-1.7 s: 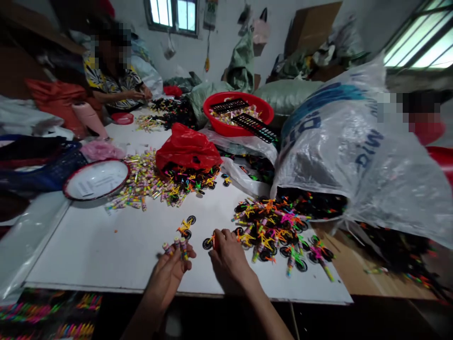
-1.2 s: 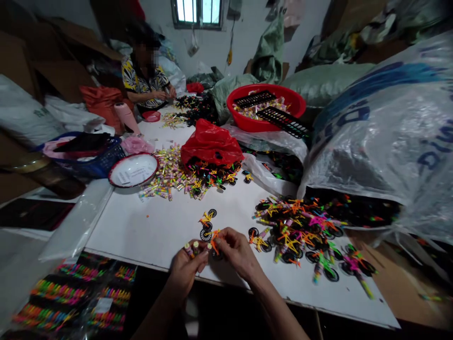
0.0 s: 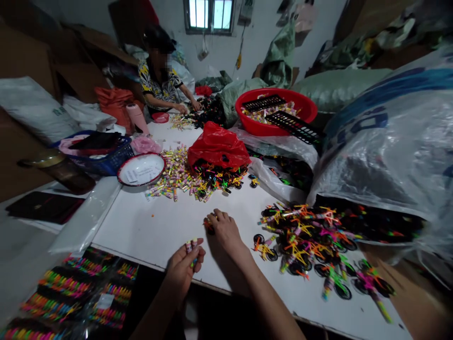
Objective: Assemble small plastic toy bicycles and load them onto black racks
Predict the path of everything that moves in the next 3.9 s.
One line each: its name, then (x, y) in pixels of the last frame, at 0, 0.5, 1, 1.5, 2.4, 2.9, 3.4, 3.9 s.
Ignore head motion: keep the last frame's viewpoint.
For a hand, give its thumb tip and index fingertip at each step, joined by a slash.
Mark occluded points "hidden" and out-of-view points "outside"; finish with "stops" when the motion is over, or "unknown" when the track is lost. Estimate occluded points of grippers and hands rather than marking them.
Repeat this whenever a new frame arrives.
yellow toy bicycle with orange fork: (210, 223) (217, 235) (215, 252) (219, 261) (219, 265) (219, 270) (215, 268) (212, 259)
bunch of small colourful candy tubes: (192, 248) (196, 243) (194, 254) (199, 259) (200, 266) (200, 267) (196, 272) (197, 267)
left hand: (200, 246)/(201, 241) (202, 242)/(204, 242) (207, 255)/(209, 254) (212, 260)/(212, 262) (210, 265)/(214, 268) (210, 267)/(215, 270) (210, 271)/(212, 274) (207, 262)/(211, 268)
right hand: (217, 222)/(211, 217) (223, 241)/(222, 235) (214, 247)/(217, 257) (219, 254)/(221, 263) (219, 258)/(222, 268) (219, 264)/(221, 273) (214, 260)/(219, 270) (209, 256)/(214, 265)

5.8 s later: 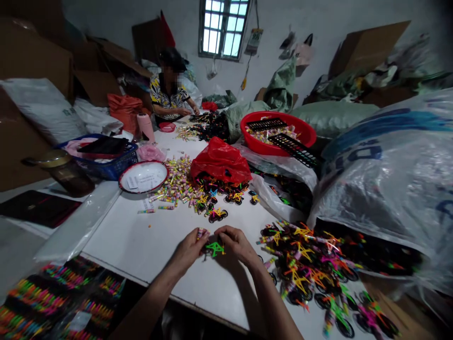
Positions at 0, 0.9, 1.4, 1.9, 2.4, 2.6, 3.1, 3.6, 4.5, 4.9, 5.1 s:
green toy bicycle: (214, 248) (213, 258) (212, 272) (206, 268) hidden hidden hidden hidden hidden hidden hidden
yellow toy bicycle with pink fork: (217, 214) (217, 214) (217, 214) (217, 214) (217, 214) (217, 214) (215, 219) (220, 245) (223, 253) (209, 262) (223, 255)
bunch of small colourful candy tubes: hidden (195, 260) (196, 275) (194, 274) hidden hidden hidden hidden hidden hidden hidden
bunch of small colourful candy tubes: hidden hidden hidden hidden hidden (157, 203) (174, 206) (188, 254) (194, 255) (194, 261) (194, 265)
right hand: (218, 232)/(215, 234) (214, 256)/(214, 265) (211, 266)/(215, 277) (202, 266)/(207, 276) (276, 259)/(277, 248) (228, 264)/(226, 260) (221, 219)/(218, 212) (218, 249)/(220, 253) (223, 249)/(220, 248) (215, 256)/(210, 263) (226, 256)/(225, 266)

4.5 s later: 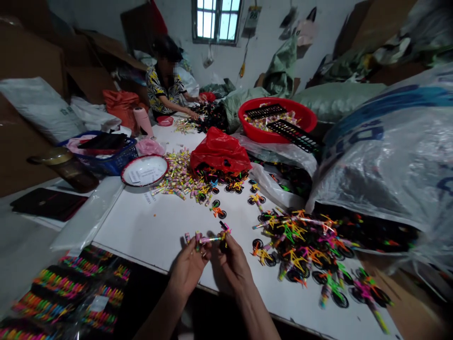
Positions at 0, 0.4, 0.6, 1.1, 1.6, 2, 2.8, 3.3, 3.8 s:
yellow toy bicycle with pink fork: (224, 237) (211, 246) (224, 240) (222, 249) (219, 251) (266, 220) hidden hidden hidden
orange toy bicycle with green fork: (217, 210) (217, 210) (217, 210) (217, 210) (217, 210) (217, 210) (207, 242) (219, 241) (219, 248)
bunch of small colourful candy tubes: (197, 240) (197, 246) (197, 249) (198, 260) (205, 271) (192, 248) (194, 239) (192, 248) (198, 260)
right hand: (224, 234)/(221, 234) (216, 240)/(212, 247) (227, 240)/(226, 249) (219, 246)/(220, 256) (216, 248)/(220, 257) (259, 216)/(259, 213) (207, 240)/(207, 248) (218, 237)/(218, 245) (216, 243)/(220, 253)

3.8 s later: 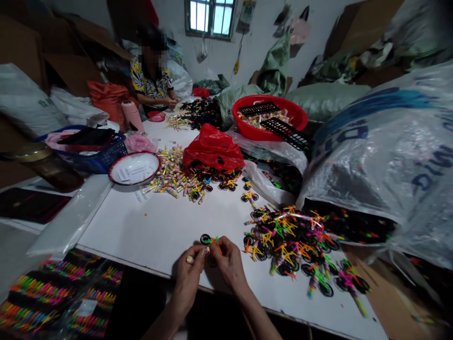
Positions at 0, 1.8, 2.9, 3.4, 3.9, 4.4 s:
orange toy bicycle with green fork: hidden (189, 214) (189, 214) (199, 227) (206, 227) (213, 226)
bunch of small colourful candy tubes: (191, 259) (198, 233) hidden hidden hidden hidden
bunch of small colourful candy tubes: hidden hidden hidden hidden (180, 187) (181, 198)
left hand: (207, 247)/(208, 249) (195, 235)/(198, 232) (173, 208)/(173, 206) (178, 195)/(184, 188) (182, 193)/(185, 192) (184, 203)/(186, 199)
right hand: (209, 240)/(213, 250) (206, 224)/(209, 231) unknown

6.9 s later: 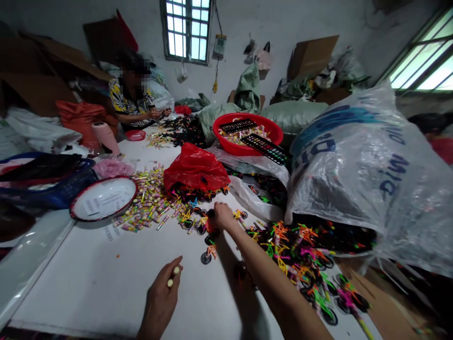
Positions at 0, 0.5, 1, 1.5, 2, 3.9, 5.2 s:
yellow toy bicycle with blue fork: hidden (193, 252) (205, 265) (196, 301) (194, 301) hidden hidden
yellow and orange toy bicycle: hidden hidden (191, 249) (191, 249) (191, 249) (153, 319) (159, 303)
bunch of small colourful candy tubes: (173, 277) (174, 277) (176, 277) (169, 309) (168, 321) hidden hidden
right hand: (217, 213)/(217, 208) (196, 264)/(192, 250) (200, 270)/(206, 275) (193, 296)/(202, 301) (190, 297)/(198, 306) (160, 311)/(154, 318) (169, 302)/(162, 304)

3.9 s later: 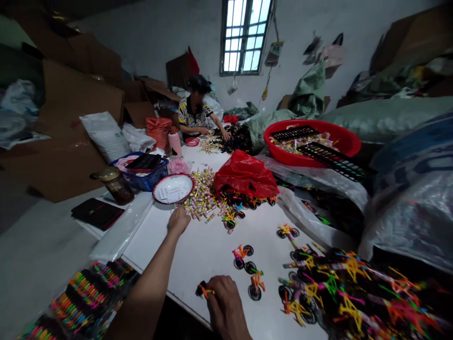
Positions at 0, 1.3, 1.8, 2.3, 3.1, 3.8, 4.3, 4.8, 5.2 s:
yellow and orange toy bicycle: (206, 292) (210, 282) (232, 277) (239, 296) hidden hidden hidden hidden hidden
orange toy bicycle with pink fork: (242, 255) (242, 255) (242, 255) (242, 255) (238, 256) (231, 288) (234, 295) stops
bunch of small colourful candy tubes: hidden (197, 230) (207, 284) (216, 300) (210, 282) (213, 290) (217, 298) (215, 294) (220, 299)
right hand: (209, 289)/(204, 292) (216, 285)/(210, 285) (234, 272)/(235, 284) (238, 287)/(244, 300) (248, 250)/(238, 246) (234, 282)/(237, 295) (237, 290)/(240, 305) (238, 294)/(239, 306) (235, 291)/(238, 307)

